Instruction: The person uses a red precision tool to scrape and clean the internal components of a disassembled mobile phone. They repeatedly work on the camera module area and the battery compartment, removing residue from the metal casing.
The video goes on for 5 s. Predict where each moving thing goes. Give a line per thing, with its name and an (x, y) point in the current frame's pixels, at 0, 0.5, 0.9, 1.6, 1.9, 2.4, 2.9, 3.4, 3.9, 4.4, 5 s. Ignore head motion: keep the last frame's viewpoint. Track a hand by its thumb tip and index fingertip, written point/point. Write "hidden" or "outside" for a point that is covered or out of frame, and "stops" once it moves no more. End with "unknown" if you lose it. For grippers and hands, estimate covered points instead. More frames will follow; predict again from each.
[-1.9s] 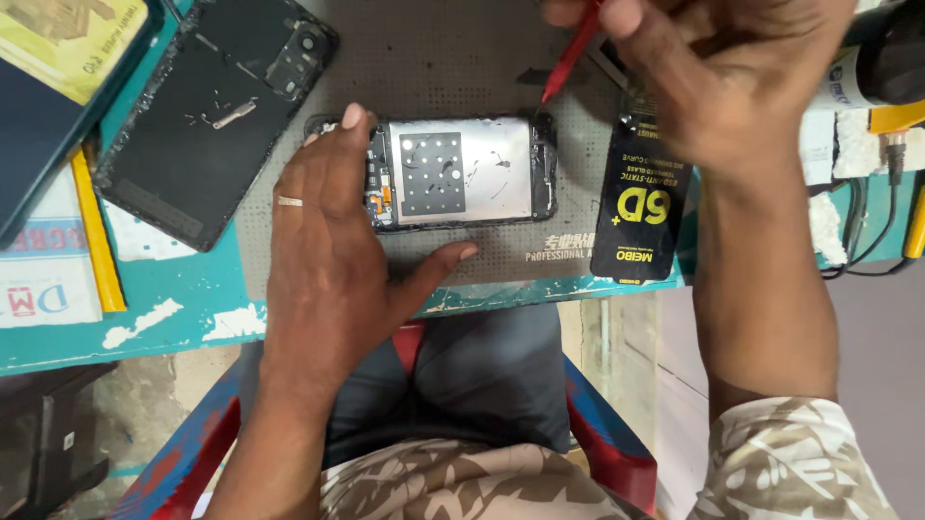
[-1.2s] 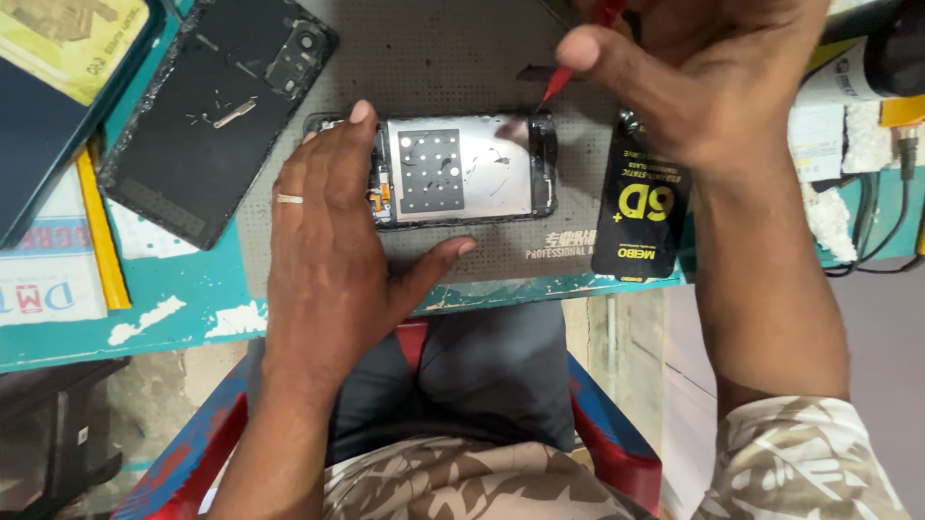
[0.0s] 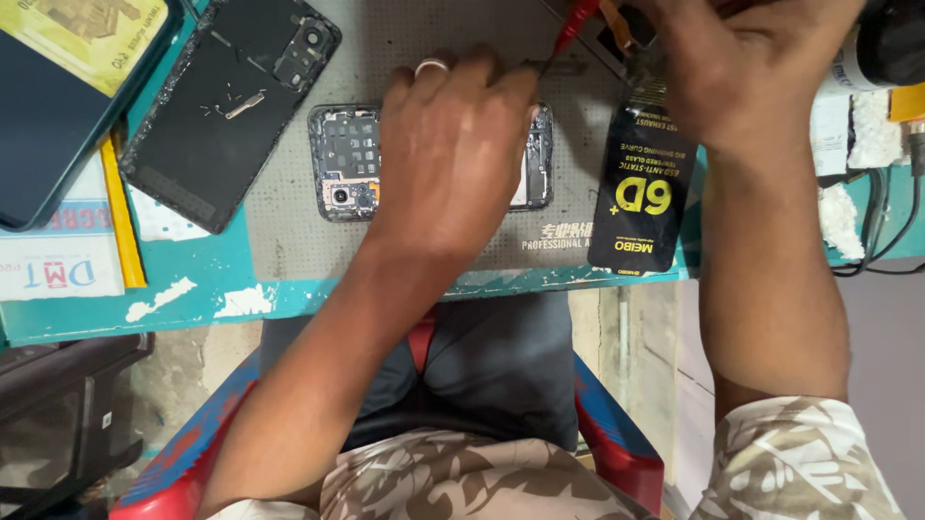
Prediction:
red precision screwdriver: (578, 17) (581, 14) (635, 18) (604, 57) (598, 57) (598, 47) (595, 57) (591, 59) (571, 66) (576, 70) (573, 85)
left hand: (516, 111)/(521, 89) (512, 102)/(507, 70) (370, 106)/(344, 95) (499, 229)/(468, 146) (522, 206)/(493, 134) (523, 206)/(490, 128) (523, 207)/(487, 131) (522, 209)/(486, 137) (525, 212)/(496, 135) (518, 208)/(489, 148) (517, 209)/(487, 149)
right hand: outside/(671, 9) outside/(708, 19) outside/(715, 7) (615, 50)/(674, 2) (570, 86)/(647, 0) (587, 81)/(651, 3) (575, 91)/outside (588, 85)/outside (577, 86)/(607, 38) (569, 55)/(595, 29) (587, 40)/(597, 16)

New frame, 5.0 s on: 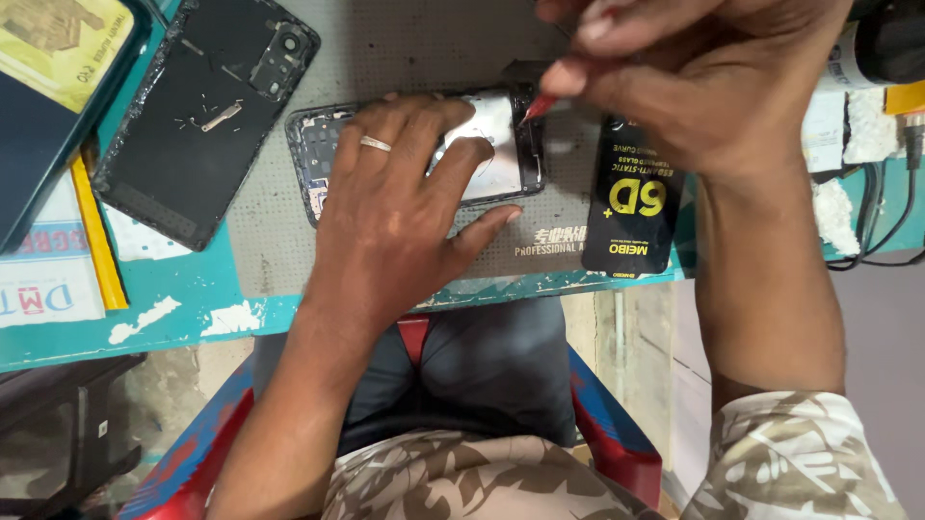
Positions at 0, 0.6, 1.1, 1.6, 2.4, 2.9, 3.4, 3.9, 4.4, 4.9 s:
red precision screwdriver: (567, 84) (557, 53) (564, 47) (580, 31) (600, 12) (639, 27) (656, 133) (606, 156) (587, 173) (576, 208)
opened phone with exposed silver battery compartment: (415, 155) (414, 155) (421, 158) (418, 158) (418, 158) (418, 158) (427, 166) (424, 169) stops
left hand: (513, 210)/(481, 150) (512, 208)/(480, 147) (516, 129)/(510, 102) (494, 141)/(496, 116) (498, 112)/(478, 85) (192, 83)/(191, 55) (531, 216)/(512, 136) (516, 218)/(508, 145) (515, 216)/(505, 148) (512, 214)/(498, 149)
right hand: (580, 37)/(590, 12) (564, 37)/(564, 6) (560, 51)/(572, 24) unknown

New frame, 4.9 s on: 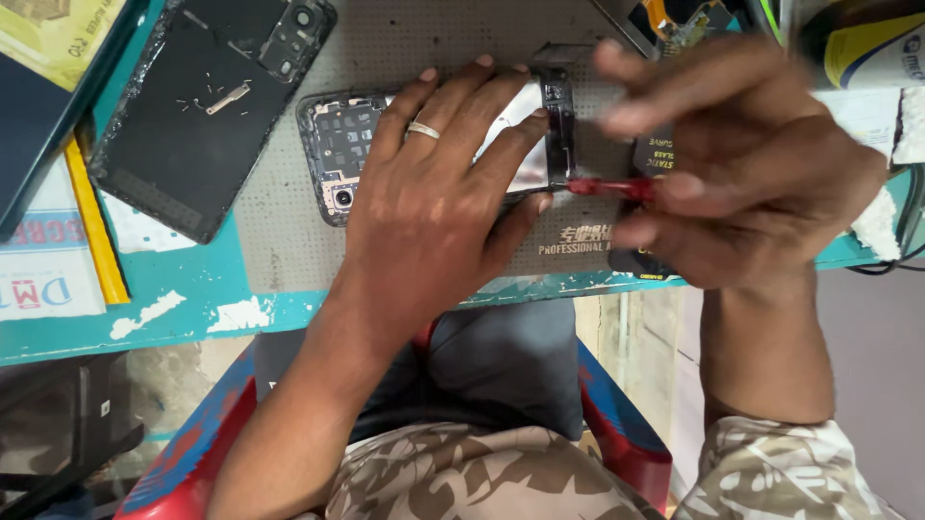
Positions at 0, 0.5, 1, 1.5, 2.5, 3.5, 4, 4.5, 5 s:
red precision screwdriver: (630, 189) (638, 165) (635, 176) (638, 149) (769, 93) (763, 66) (745, 71) (748, 68) (746, 63)
left hand: (541, 196)/(530, 124) (547, 199)/(534, 121) (546, 201)/(531, 126) (543, 205)/(533, 127) (532, 192)/(522, 180) (568, 163)/(534, 127) (544, 183)/(544, 147) (609, 148)/(555, 119) (537, 190)/(544, 172)
right hand: (655, 204)/(673, 170) (660, 148)/(696, 114) (632, 181)/(669, 130) (640, 167)/(661, 114) (826, 76)/(834, 38) (832, 61)/(820, 37) (846, 53)/(818, 34) (868, 34)/(829, 29) (868, 38)/(840, 37)

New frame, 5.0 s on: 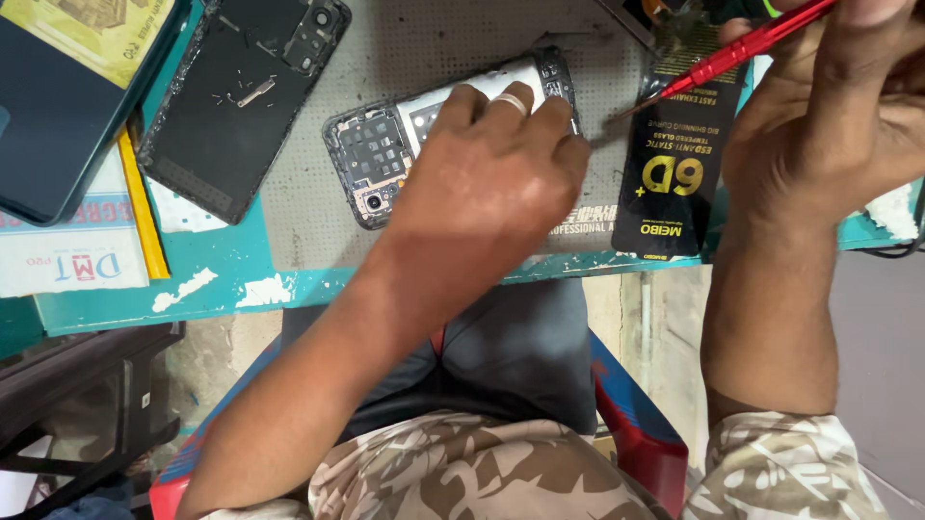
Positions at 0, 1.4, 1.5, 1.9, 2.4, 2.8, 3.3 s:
red precision screwdriver: (744, 49) (704, 131) (700, 127) (695, 129) (643, 168) (656, 157) (657, 130)
left hand: (544, 173)/(550, 156) (196, 134)/(193, 124) (188, 137)/(186, 125) (207, 139)/(197, 108) (498, 205)/(477, 114) stops
right hand: (861, 18)/(834, 19) (685, 124)/(807, 95) (686, 123)/(804, 95) (673, 130)/(782, 101) (606, 205)/(684, 164) (643, 178)/(707, 134) (623, 147)/(721, 94)

